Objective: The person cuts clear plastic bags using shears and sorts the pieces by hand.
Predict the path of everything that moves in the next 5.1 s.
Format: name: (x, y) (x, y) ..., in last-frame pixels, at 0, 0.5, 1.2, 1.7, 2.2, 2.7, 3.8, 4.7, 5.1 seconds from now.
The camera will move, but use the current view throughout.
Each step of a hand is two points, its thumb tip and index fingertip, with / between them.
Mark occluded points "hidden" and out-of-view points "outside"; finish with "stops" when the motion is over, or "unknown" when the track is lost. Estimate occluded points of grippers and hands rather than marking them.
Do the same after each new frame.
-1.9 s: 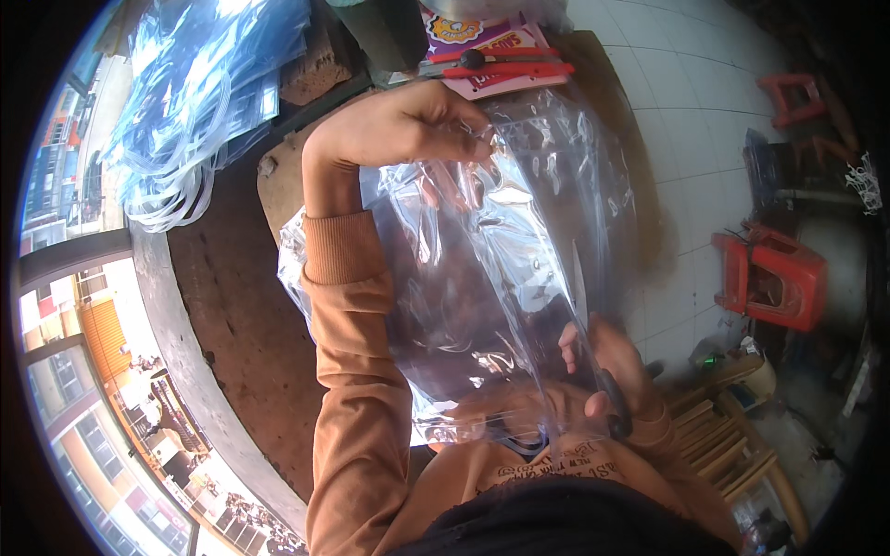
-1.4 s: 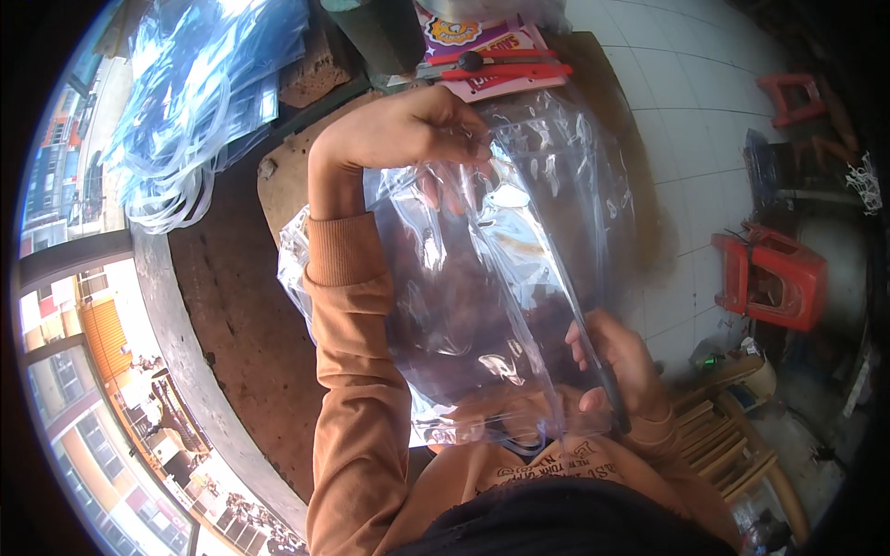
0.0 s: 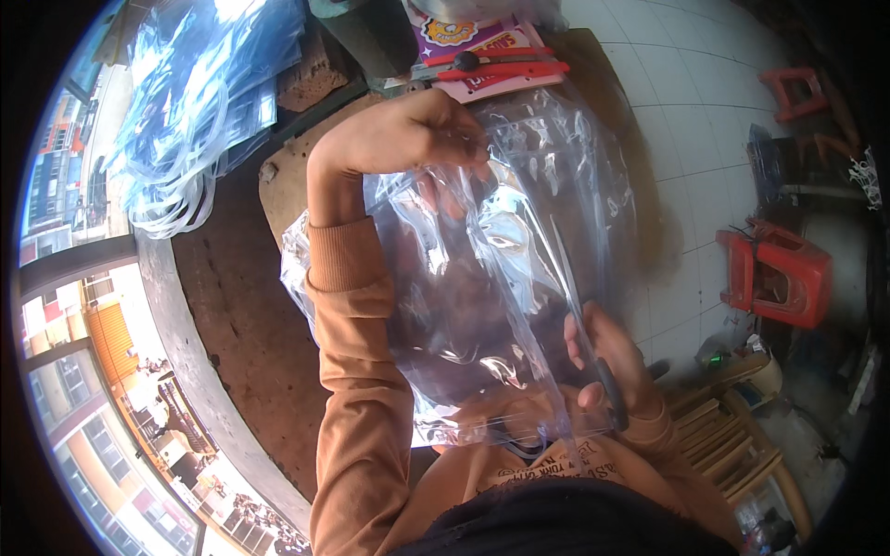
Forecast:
black-handled metal shears: (576, 309) (576, 304) (575, 298) (575, 296) (571, 291) (575, 287) (559, 277) (554, 274) (554, 271)
right hand: (579, 411)/(571, 334) (562, 398)/(569, 329) (564, 399)/(570, 328) (572, 393)/(567, 327) (568, 387)/(562, 317) (581, 388)/(565, 315) (566, 383)/(552, 310) (550, 380)/(544, 301) (553, 372)/(542, 301)

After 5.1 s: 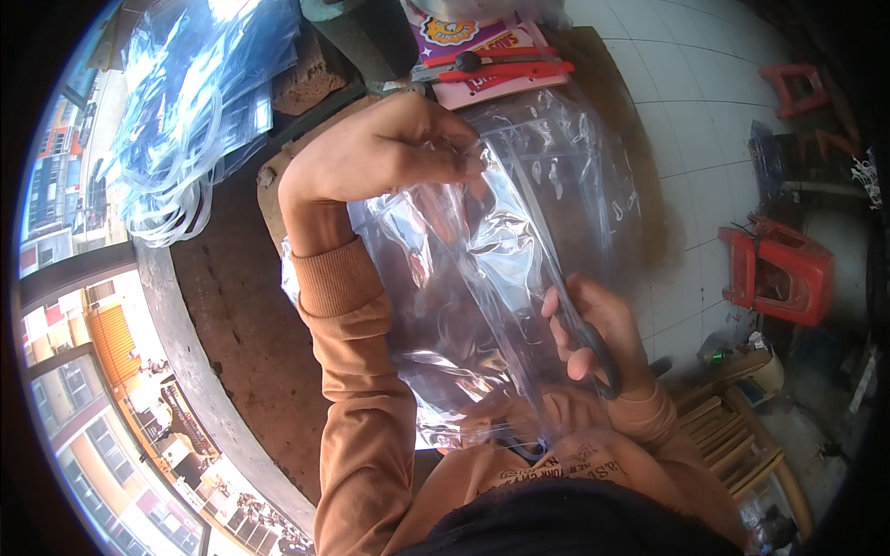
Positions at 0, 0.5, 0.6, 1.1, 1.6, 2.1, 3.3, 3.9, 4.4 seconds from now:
black-handled metal shears: (558, 278) (555, 269) (555, 269) (566, 257) (550, 263) (615, 286) (607, 356) (552, 256) (553, 262)
left hand: (471, 170)/(458, 175) (476, 177)/(458, 181) (477, 178)/(460, 183) (477, 186)/(457, 187) (478, 179)/(483, 189) stops
right hand: (557, 381)/(546, 307) (560, 377)/(544, 300) (559, 378)/(547, 301) (564, 375)/(549, 277) (551, 380)/(540, 282) (636, 373)/(594, 309) (601, 419)/(590, 352) (553, 356)/(539, 278) (552, 369)/(539, 285)

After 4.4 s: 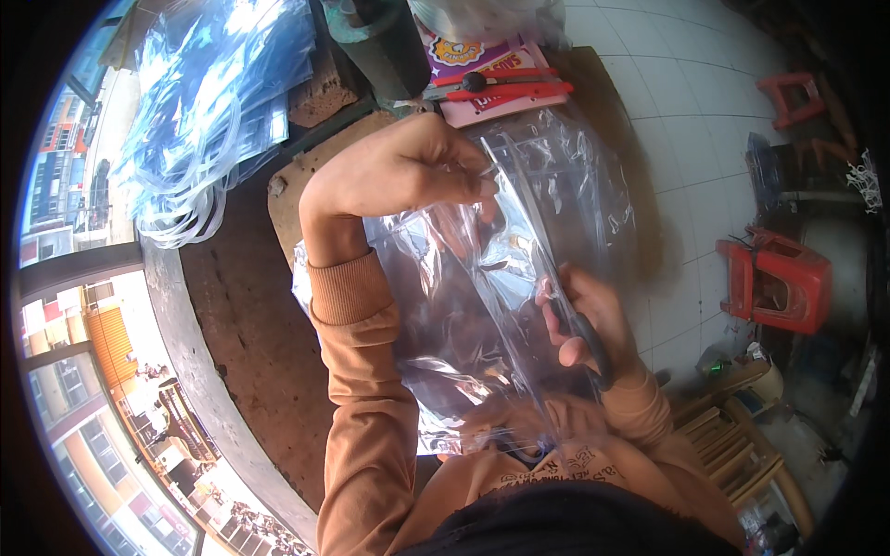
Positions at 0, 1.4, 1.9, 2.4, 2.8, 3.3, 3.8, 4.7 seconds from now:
black-handled metal shears: (552, 271) (623, 242) (657, 258) (662, 235) (662, 235) (662, 235) (662, 235) hidden
clear plastic bag: (480, 306) (482, 308) (508, 303) (496, 318) (452, 315) (512, 251) (502, 291) hidden
stack of clear plastic bags: (570, 236) (570, 236) (570, 236) (570, 236) (570, 236) (570, 236) (570, 236) (485, 276)
left hand: (484, 192)/(483, 206) (487, 196)/(484, 208) (366, 321)/(475, 198) (459, 241)/(427, 229) (647, 322)/(622, 265) (607, 389)/(615, 370) (499, 301)/(452, 253) (387, 313)/(377, 316)
right hand: (551, 372)/(539, 294) (590, 306)/(603, 247) (658, 292)/(674, 265) (608, 312)/(614, 257) (520, 371)/(485, 361) (463, 396)/(448, 408) (613, 308)/(640, 272) (590, 240)/(598, 203)

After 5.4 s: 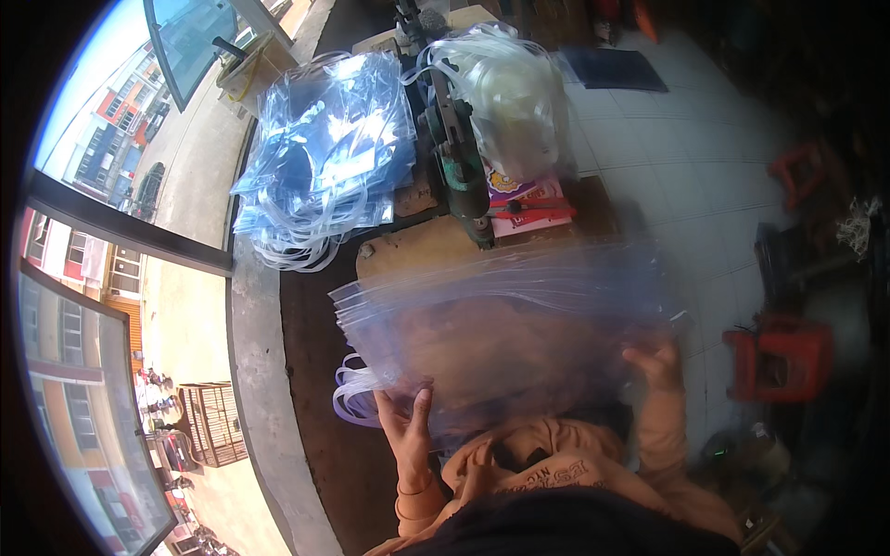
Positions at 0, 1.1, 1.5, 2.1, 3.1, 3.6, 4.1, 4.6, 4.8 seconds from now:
stack of clear plastic bags: (508, 341) (511, 352) (535, 332) (533, 316) (528, 314) (523, 323) (523, 323) (517, 335) (516, 336)
left hand: (427, 393)/(388, 364) (402, 361)/(391, 343) (397, 357)/(381, 348) (408, 352)/(391, 338) (399, 361)/(371, 336) (397, 353)/(383, 334) (399, 352)/(384, 335) (396, 360)/(385, 343) (399, 370)/(383, 358)
right hand: (622, 355)/(629, 325) (644, 301)/(622, 299) (642, 358)/(726, 306) (636, 357)/(670, 364) (636, 358)/(682, 328) (633, 359)/(651, 329) (630, 353)/(652, 329) (640, 288)/(658, 240) (633, 327)/(639, 303)

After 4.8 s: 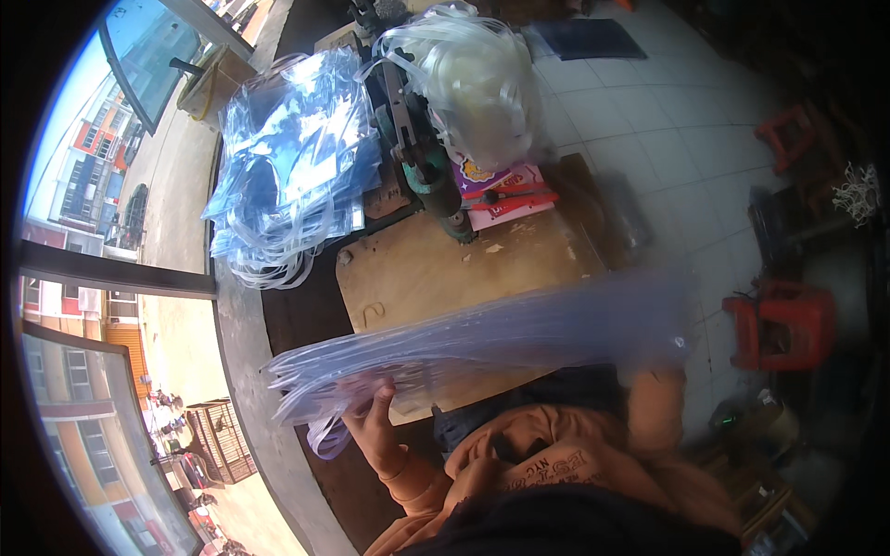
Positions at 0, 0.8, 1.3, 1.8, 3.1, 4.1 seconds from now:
clear plastic bag: hidden hidden (283, 160) (291, 151) (526, 489) (508, 382)
left hand: (380, 388)/(363, 377) (406, 359)/(388, 343) (315, 180)/(296, 162) (304, 174)/(297, 178) (290, 515)/(305, 455) (313, 377)/(354, 381)
right hand: (618, 315)/(623, 288) (579, 282)/(585, 256) (577, 297)/(579, 277) (571, 299)/(570, 284) (715, 426)/(745, 369) (703, 311)/(715, 292)

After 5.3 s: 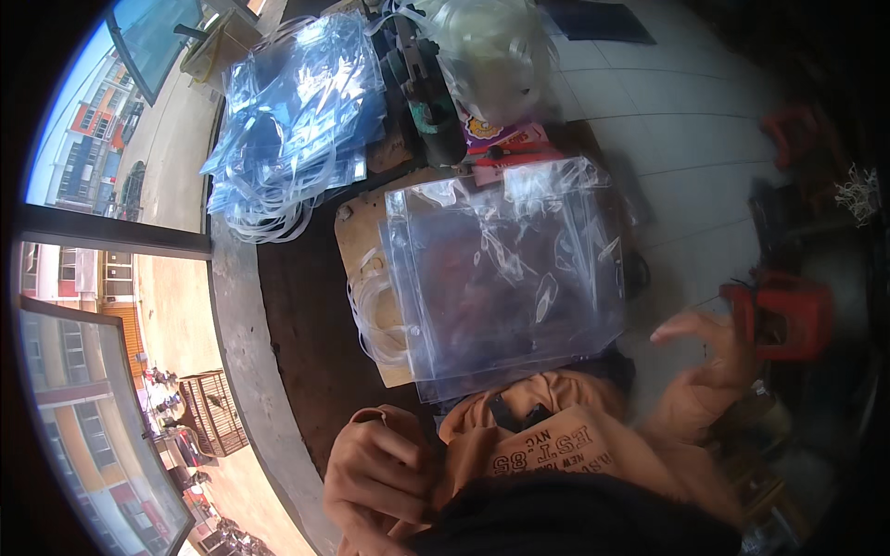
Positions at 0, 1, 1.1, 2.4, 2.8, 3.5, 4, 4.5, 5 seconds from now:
clear plastic bag: (501, 271) (505, 276) (508, 275) (493, 309) (493, 311) (471, 299) (466, 335) (468, 329) (472, 303)
left hand: outside (424, 228)/(404, 213) (425, 228)/(405, 217) (470, 295)/(494, 275) (477, 288)/(485, 261) (457, 238)/(400, 221) (443, 170)/(407, 184) (444, 169)/(408, 192) (450, 151)/(415, 169)
right hand: (669, 387)/(662, 339) (587, 199)/(582, 185) (591, 201)/(586, 188) (575, 249)/(582, 243) (580, 266)/(586, 253) (575, 264)/(575, 245) (627, 253)/(582, 256) (615, 275)/(595, 270) (662, 229)/(609, 257)

